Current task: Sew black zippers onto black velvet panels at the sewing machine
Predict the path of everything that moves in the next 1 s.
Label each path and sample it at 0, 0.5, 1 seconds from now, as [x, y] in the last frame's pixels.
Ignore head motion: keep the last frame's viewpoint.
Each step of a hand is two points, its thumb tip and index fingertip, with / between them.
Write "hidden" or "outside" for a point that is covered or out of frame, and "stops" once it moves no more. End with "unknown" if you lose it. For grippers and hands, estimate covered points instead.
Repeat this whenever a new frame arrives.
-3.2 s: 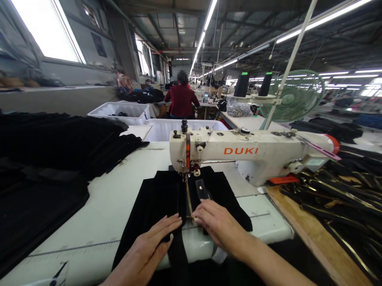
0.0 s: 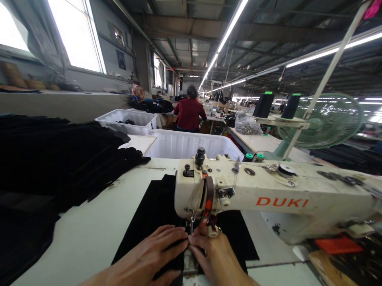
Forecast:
left hand: [179, 274]/[197, 243] [178, 261]/[193, 234] [178, 260]/[192, 235]
right hand: [193, 243]/[188, 246] [199, 235]/[197, 224] [198, 220]/[195, 219]

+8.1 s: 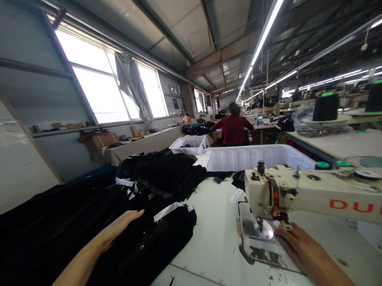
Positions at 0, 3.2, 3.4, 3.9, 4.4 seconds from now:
black velvet panel with white strip: hidden [225, 239] [227, 244] [236, 250] [239, 241]
black zipper with gold teeth: hidden outside [292, 263] [273, 267] [279, 265]
left hand: [143, 209]/[139, 213] [241, 260]/[244, 244] [236, 228]/[239, 220] [246, 222]/[247, 221] [258, 256]/[268, 236]
right hand: [280, 240]/[274, 231] outside [300, 271]/[286, 260] [283, 263]/[268, 243] [280, 262]/[269, 250]

